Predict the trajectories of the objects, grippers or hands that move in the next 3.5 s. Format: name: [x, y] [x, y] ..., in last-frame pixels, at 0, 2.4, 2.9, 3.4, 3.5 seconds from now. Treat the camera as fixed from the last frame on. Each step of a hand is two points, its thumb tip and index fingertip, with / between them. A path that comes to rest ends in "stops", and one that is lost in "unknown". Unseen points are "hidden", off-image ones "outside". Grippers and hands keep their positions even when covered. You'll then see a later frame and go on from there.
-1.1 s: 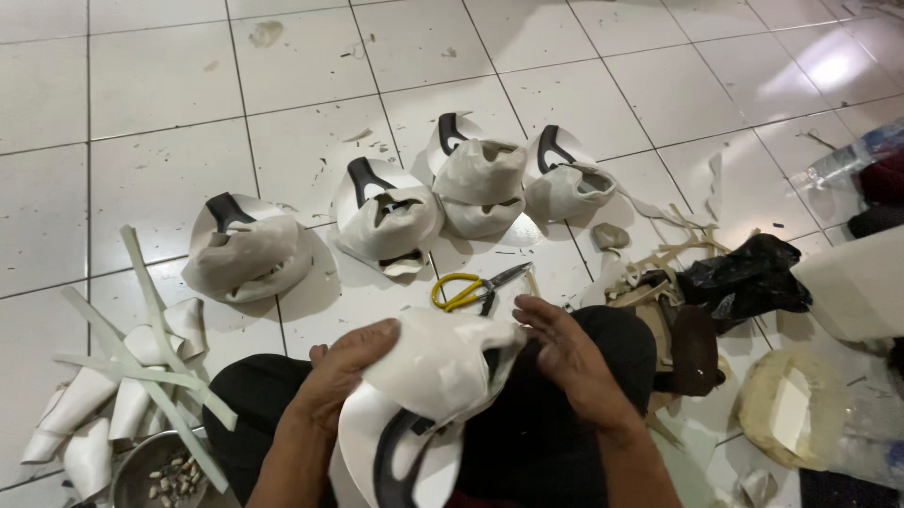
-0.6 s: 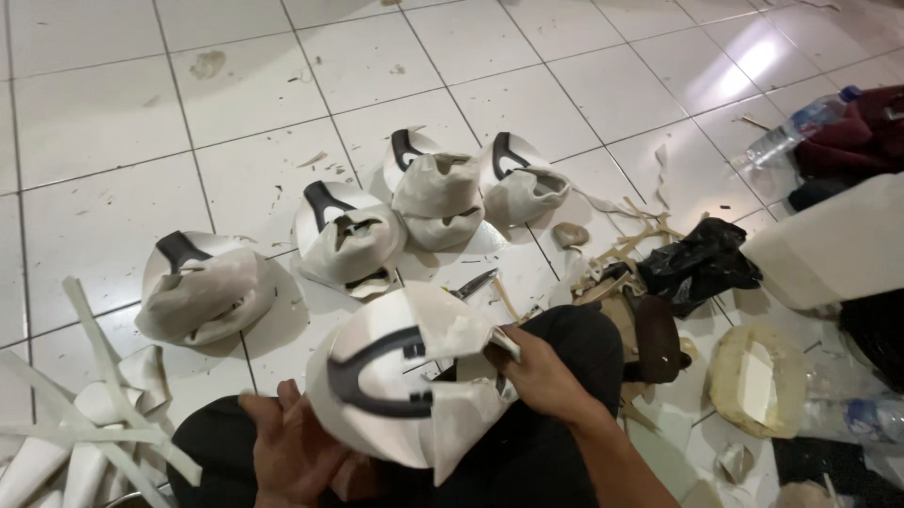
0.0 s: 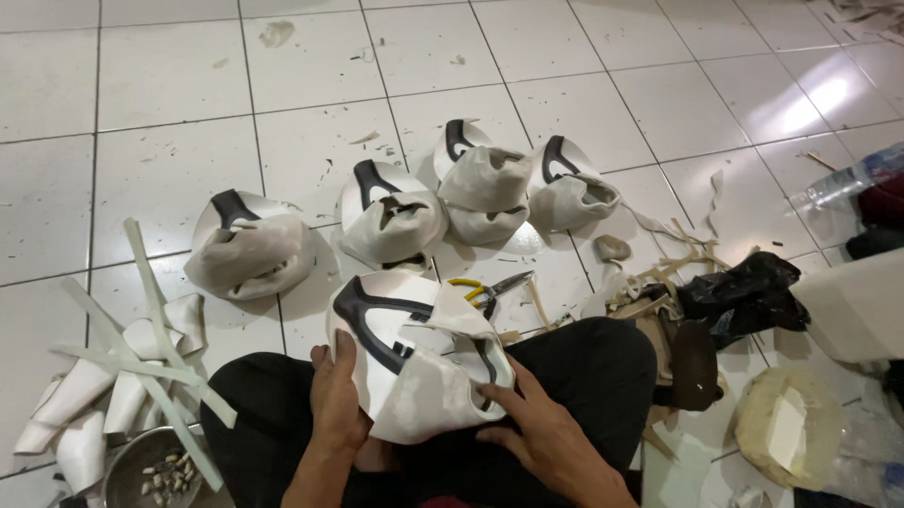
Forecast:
white shoe upper with black trim: [420, 357] [591, 155] [589, 177] [603, 209] [603, 209]
white shoe upper with black trim: [571, 190] [571, 195] [570, 218] [579, 247] [579, 248]
right hand: [485, 446]/[482, 402] [576, 204]/[646, 161] [581, 226]/[641, 196] [594, 267]/[652, 236] [593, 268]/[654, 234]

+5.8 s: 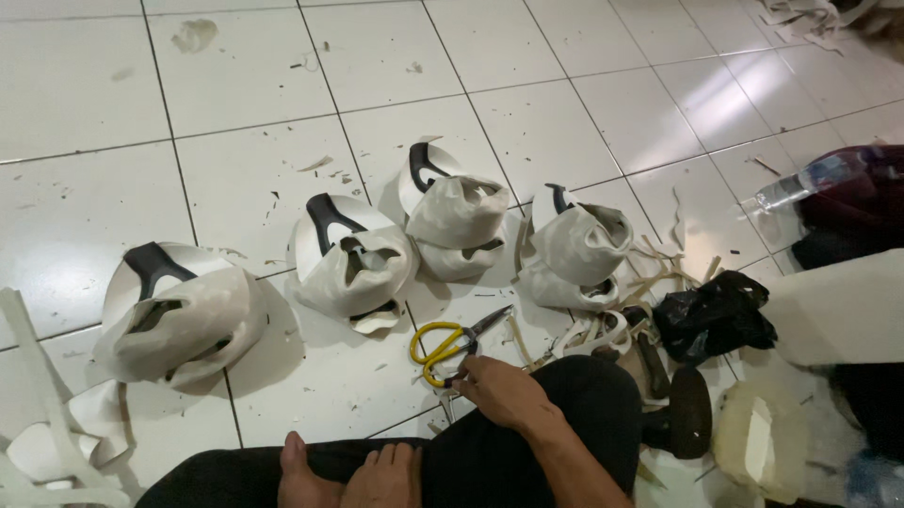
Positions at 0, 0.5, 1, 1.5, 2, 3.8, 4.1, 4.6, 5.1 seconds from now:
long white foam strip: [56, 495] [56, 495] [56, 495] [56, 495] outside [463, 386] [479, 364] [486, 333] [495, 386]
left hand: [376, 477]/[331, 452] [419, 457]/[409, 472] [337, 480]/[316, 461] [304, 474]/[279, 446] outside outside/[479, 477] [437, 455]/[404, 410] [311, 429]/[307, 412] unknown
right hand: [457, 392]/[463, 388] [454, 387]/[459, 383] [461, 393]/[466, 389] [438, 387]/[436, 364] [428, 403]/[435, 391] [452, 389]/[441, 397] [474, 332]/[441, 352] [490, 319]/[476, 338] [427, 368]/[432, 378]

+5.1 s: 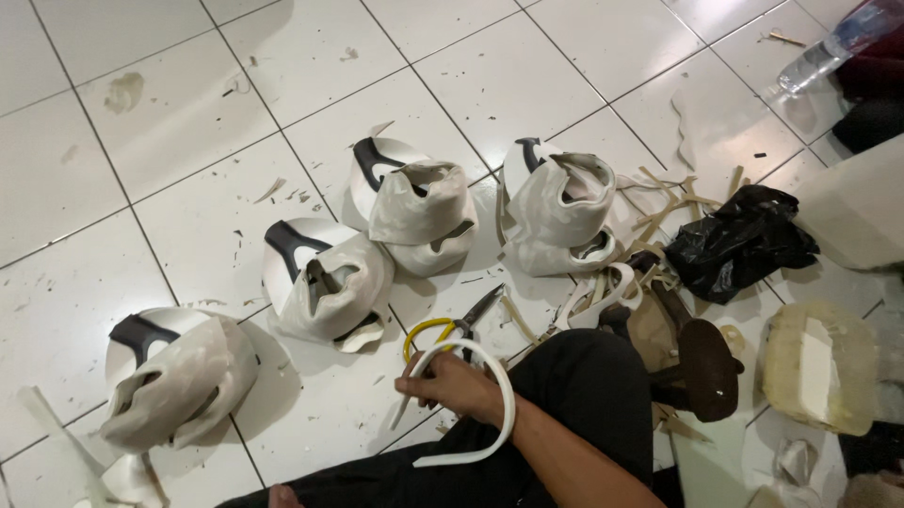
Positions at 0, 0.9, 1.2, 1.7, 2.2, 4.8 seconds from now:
white shoe upper with black trim: [414, 193] [430, 183] [418, 107] [378, 269] outside [427, 479]
white shoe upper with black trim: [431, 251] [439, 246] [444, 263] stops
long white foam strip: [500, 374] [494, 376] [494, 378] [500, 381] outside [538, 496]
right hand: [397, 390]/[408, 396] [422, 374]/[432, 389] [412, 373]/[420, 390] [434, 364]/[421, 367] outside/[484, 451] outside/[512, 504]

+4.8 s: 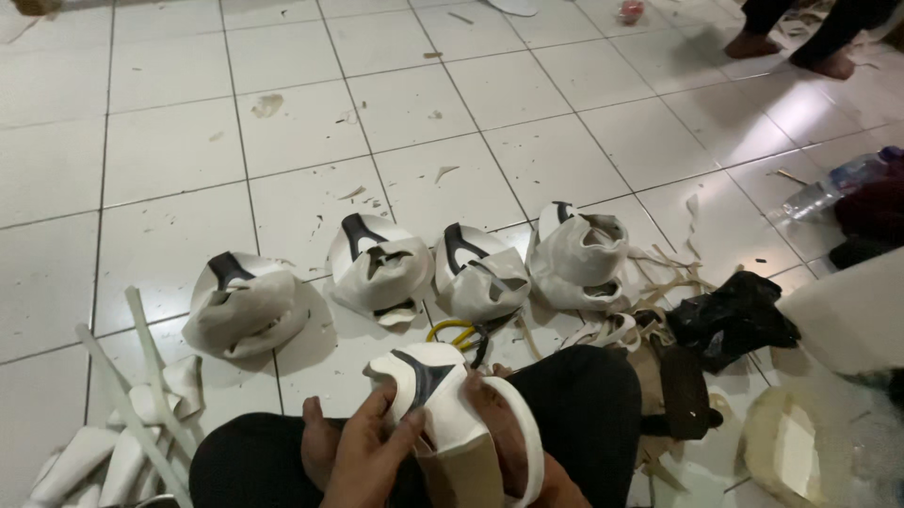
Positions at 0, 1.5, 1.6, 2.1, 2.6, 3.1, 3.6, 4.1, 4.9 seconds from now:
white shoe upper with black trim: [441, 416] [395, 478] [395, 478] [394, 476] [395, 472] [403, 469] [398, 459] [398, 428] [388, 371]
long white foam strip: [531, 437] [537, 427] [539, 426] [534, 435] [538, 439] [531, 450] [523, 454] [510, 467] [502, 455]
left hand: [421, 417]/[416, 392] [408, 475]/[424, 415] [409, 474]/[420, 413] [410, 476]/[422, 417] [397, 431]/[404, 443] [403, 438]/[415, 431] [409, 438]/[417, 417] [421, 438]/[405, 436] [438, 429]/[418, 418]
right hand: [486, 479]/[507, 446] [431, 405]/[437, 400] [430, 404]/[435, 400] [424, 410]/[431, 409] [424, 430]/[429, 411] [426, 417]/[426, 407] [439, 427]/[435, 413] [430, 433]/[428, 417] [442, 414]/[434, 389]

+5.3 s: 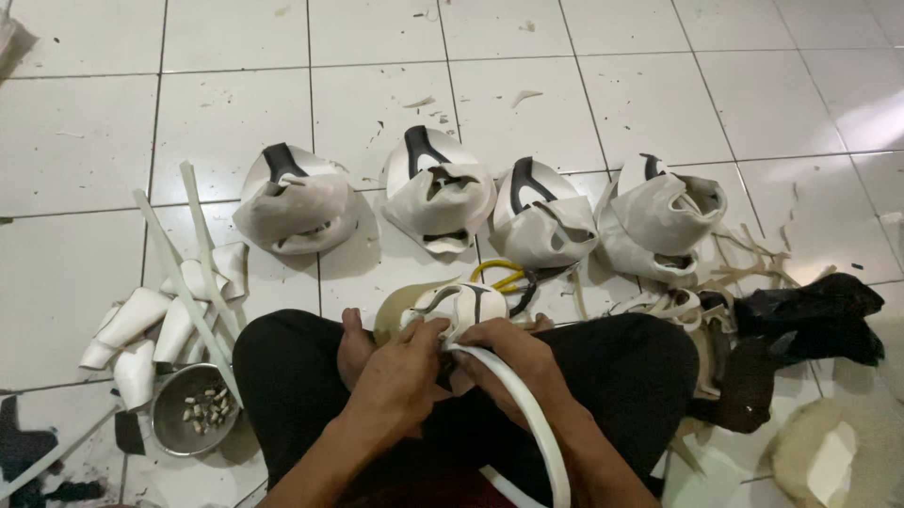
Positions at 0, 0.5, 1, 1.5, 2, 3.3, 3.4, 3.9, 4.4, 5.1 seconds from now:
white shoe upper with black trim: [449, 317] [443, 315] [444, 316] [444, 311] [437, 322] [434, 322] [435, 322] [437, 322] [438, 318] [429, 311]
long white foam strip: [544, 437] [540, 431] [551, 418] [530, 422] [532, 420] [521, 405] [521, 408] [525, 399] [500, 405] [497, 399]
left hand: [419, 382]/[447, 329] [443, 368]/[455, 341] [427, 368]/[444, 326] [442, 358]/[451, 336] [437, 368]/[447, 342] [434, 375]/[454, 340] [442, 371]/[457, 348] [424, 371]/[433, 338] [420, 370]/[430, 347] [429, 372]/[434, 336]
right hand: [464, 366]/[464, 350] [461, 368]/[457, 350] [459, 357]/[455, 345] [459, 350]/[460, 342] [462, 370]/[461, 351] [454, 359]/[449, 345] [453, 361]/[450, 347] [455, 357]/[446, 355] [449, 356]/[446, 349] [446, 366]/[445, 355]

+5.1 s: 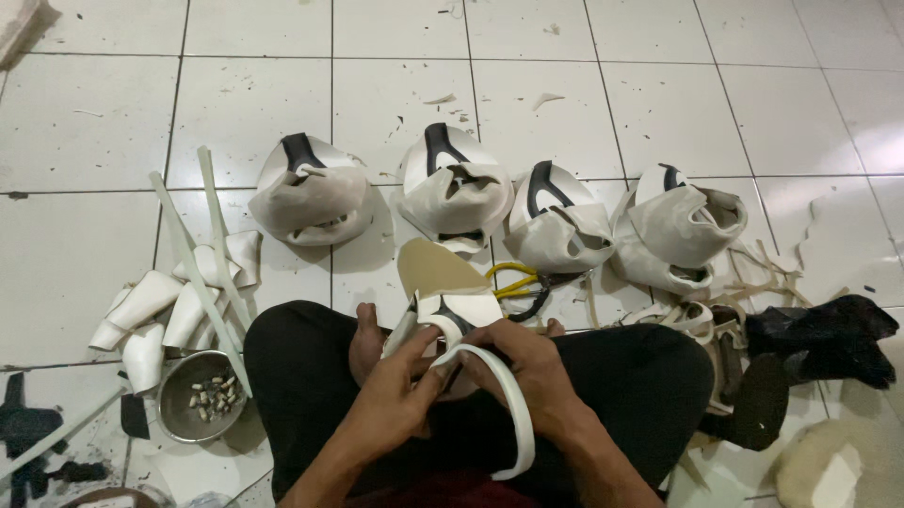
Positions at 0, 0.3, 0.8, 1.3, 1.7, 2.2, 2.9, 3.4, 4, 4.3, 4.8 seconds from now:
white shoe upper with black trim: [452, 310] [454, 299] [458, 318] [462, 325] [458, 324] [468, 375] [464, 373] [469, 385] [465, 379] stops
long white foam strip: [517, 404] [513, 414] [511, 405] [510, 399] [520, 417] [543, 413] [518, 419] [631, 323] [492, 263] [508, 259] [515, 251]
left hand: [450, 372]/[454, 336] [450, 367]/[457, 360] [451, 376]/[463, 349] [452, 385]/[468, 341] [464, 377]/[474, 369] [452, 384]/[459, 337] [453, 377]/[468, 349] [452, 384]/[475, 351] [451, 383]/[473, 347] [449, 382]/[467, 359] [453, 381]/[464, 365]
right hand: [468, 367]/[466, 356] [466, 377]/[464, 363] [480, 375]/[469, 358] [488, 371]/[471, 355] [474, 372]/[466, 355] [479, 368]/[477, 345] [475, 367]/[472, 351] [470, 344]/[466, 340] [473, 348]/[468, 340] [483, 360]/[483, 344] [474, 353]/[469, 340]

